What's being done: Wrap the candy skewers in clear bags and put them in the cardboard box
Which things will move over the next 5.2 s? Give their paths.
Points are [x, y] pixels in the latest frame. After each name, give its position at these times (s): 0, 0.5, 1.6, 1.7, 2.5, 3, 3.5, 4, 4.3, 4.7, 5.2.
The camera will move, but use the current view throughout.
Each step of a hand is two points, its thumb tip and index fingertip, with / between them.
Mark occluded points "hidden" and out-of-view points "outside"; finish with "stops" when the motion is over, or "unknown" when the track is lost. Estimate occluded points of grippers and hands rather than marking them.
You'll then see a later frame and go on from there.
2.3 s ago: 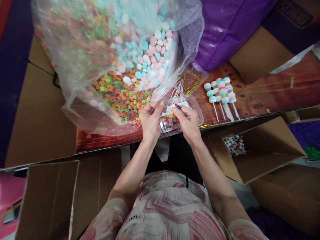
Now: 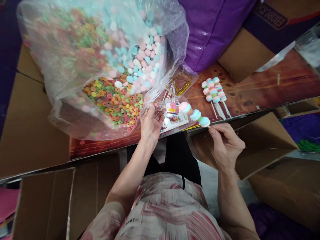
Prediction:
clear printed candy bag: [165, 108] [165, 112] [171, 114] [171, 112] [168, 108] [164, 105] [151, 98] [149, 96] [152, 93] [157, 94] [159, 94]
pastel marshmallow skewer: [195, 115] [189, 121] [179, 118] [179, 117] [169, 108] [164, 105] [151, 99] [148, 96] [152, 94] [156, 94] [158, 95]
gold twist tie: hidden hidden hidden hidden hidden hidden hidden hidden hidden [177, 77] [170, 89]
left hand: [153, 99]/[154, 107] [157, 99]/[153, 109] [166, 102]/[162, 110] [172, 106]/[166, 109] [177, 109]/[174, 109] [175, 112]/[174, 112] [166, 113]/[169, 113] [158, 107]/[155, 115] [158, 107]/[155, 112] [160, 105]/[158, 113] [162, 102]/[156, 106]
right hand: [211, 129]/[208, 129] [208, 131]/[204, 132] [197, 129]/[194, 131] [196, 129]/[192, 131] [187, 126]/[183, 129] [179, 129]/[179, 136] [166, 115]/[168, 127] [177, 85]/[176, 87] unknown

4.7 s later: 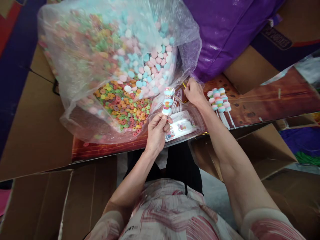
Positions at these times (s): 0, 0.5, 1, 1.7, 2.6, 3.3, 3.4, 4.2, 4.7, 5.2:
clear printed candy bag: [168, 102] [169, 102] [170, 102] [176, 103] [199, 114] [199, 110] [204, 115] [240, 138] hidden hidden
pastel marshmallow skewer: [168, 103] [169, 103] [170, 102] [176, 104] [199, 114] [199, 111] [204, 116] [240, 138] hidden hidden
gold twist tie: [185, 85] [179, 97] [166, 113] [167, 116] [187, 129] [195, 128] [194, 135] [234, 153] hidden hidden
left hand: [170, 114]/[166, 121] [171, 110]/[164, 113] [171, 110]/[166, 116] [174, 112]/[169, 120] [192, 128]/[188, 129] [199, 126]/[193, 129] [197, 120]/[198, 128] [205, 139]/[206, 139] [176, 118]/[179, 120] [180, 112]/[172, 114]
right hand: [187, 90]/[183, 87] [185, 101]/[184, 103] [177, 111]/[178, 115] [174, 119]/[174, 123] [187, 126]/[188, 129] [197, 131]/[191, 131] [202, 131]/[196, 133] [233, 155]/[227, 157] [204, 139]/[201, 137] [177, 126]/[178, 126]

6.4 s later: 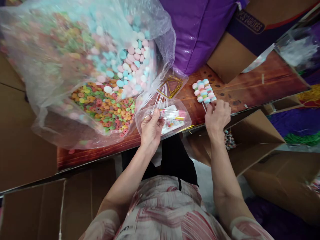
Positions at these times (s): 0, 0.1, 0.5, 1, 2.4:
pastel marshmallow skewer: [203, 93] [203, 92] [199, 106] [191, 121] [165, 118]
left hand: [163, 106]/[157, 114] [161, 105]/[156, 114] [156, 102]/[154, 111] [157, 103]/[153, 112] [160, 107]/[162, 112]
right hand: [209, 104]/[207, 105] [209, 106]/[209, 105] [211, 119]/[207, 120] [211, 129]/[206, 131] [183, 133]/[179, 136]

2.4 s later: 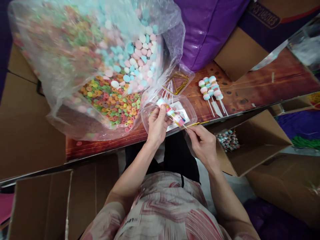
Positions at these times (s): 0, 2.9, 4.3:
clear printed candy bag: [171, 113] [153, 93] [178, 97]
pastel marshmallow skewer: [171, 113] [150, 93] [175, 96]
left hand: [167, 102]/[169, 108] [156, 105]/[154, 112] [172, 109]/[168, 117]
right hand: [189, 130]/[185, 133] [166, 79]/[170, 82] [175, 114]/[176, 118]

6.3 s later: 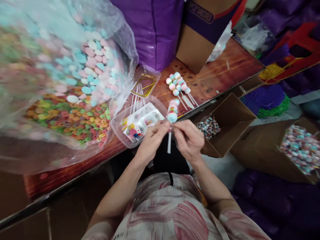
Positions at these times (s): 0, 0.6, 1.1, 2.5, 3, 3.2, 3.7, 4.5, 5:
clear printed candy bag: hidden [142, 119] [126, 99] [119, 111] [133, 113] [130, 117] [137, 111] [137, 109] [138, 113]
pastel marshmallow skewer: [172, 87] [172, 87] [172, 87] [172, 87] [172, 87] [172, 87] [172, 86] [171, 108] [167, 117]
left hand: [170, 121]/[173, 132] [144, 120]/[144, 115] [132, 113]/[133, 115] [130, 112]/[132, 113] [130, 112]/[130, 117] [127, 110]/[130, 117] [127, 109]/[128, 115] [125, 105]/[128, 112] [125, 104]/[128, 108]
right hand: [176, 128]/[170, 129] [198, 123]/[197, 122] [160, 125]/[157, 128] [139, 117]/[145, 124] [148, 112]/[153, 122] [148, 114]/[152, 120] [174, 97]/[175, 104] [185, 114]/[182, 117] [181, 118]/[178, 120]

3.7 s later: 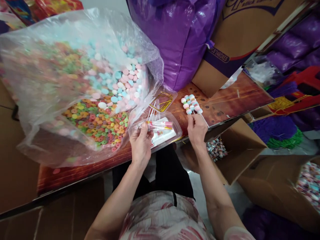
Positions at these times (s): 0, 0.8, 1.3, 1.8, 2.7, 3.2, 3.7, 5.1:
clear printed candy bag: [156, 125] [155, 123] [156, 127] [155, 126] [156, 123] [146, 114] [141, 113] [158, 114]
pastel marshmallow skewer: [186, 106] [183, 126] [179, 133] [169, 130] [157, 123] [148, 115] [143, 114] [160, 114]
left hand: [149, 122]/[146, 127] [147, 119]/[146, 124] [148, 118]/[147, 120] [148, 118]/[148, 122] [165, 128]/[164, 127] [153, 127]/[158, 129] [141, 123]/[145, 129] [157, 129]/[153, 130]
right hand: [188, 117]/[187, 122] [199, 134]/[195, 136] [194, 137]/[190, 139] [183, 138]/[180, 140] [169, 136]/[173, 132] [152, 129]/[156, 140] [161, 99]/[162, 104] [158, 128]/[161, 133]

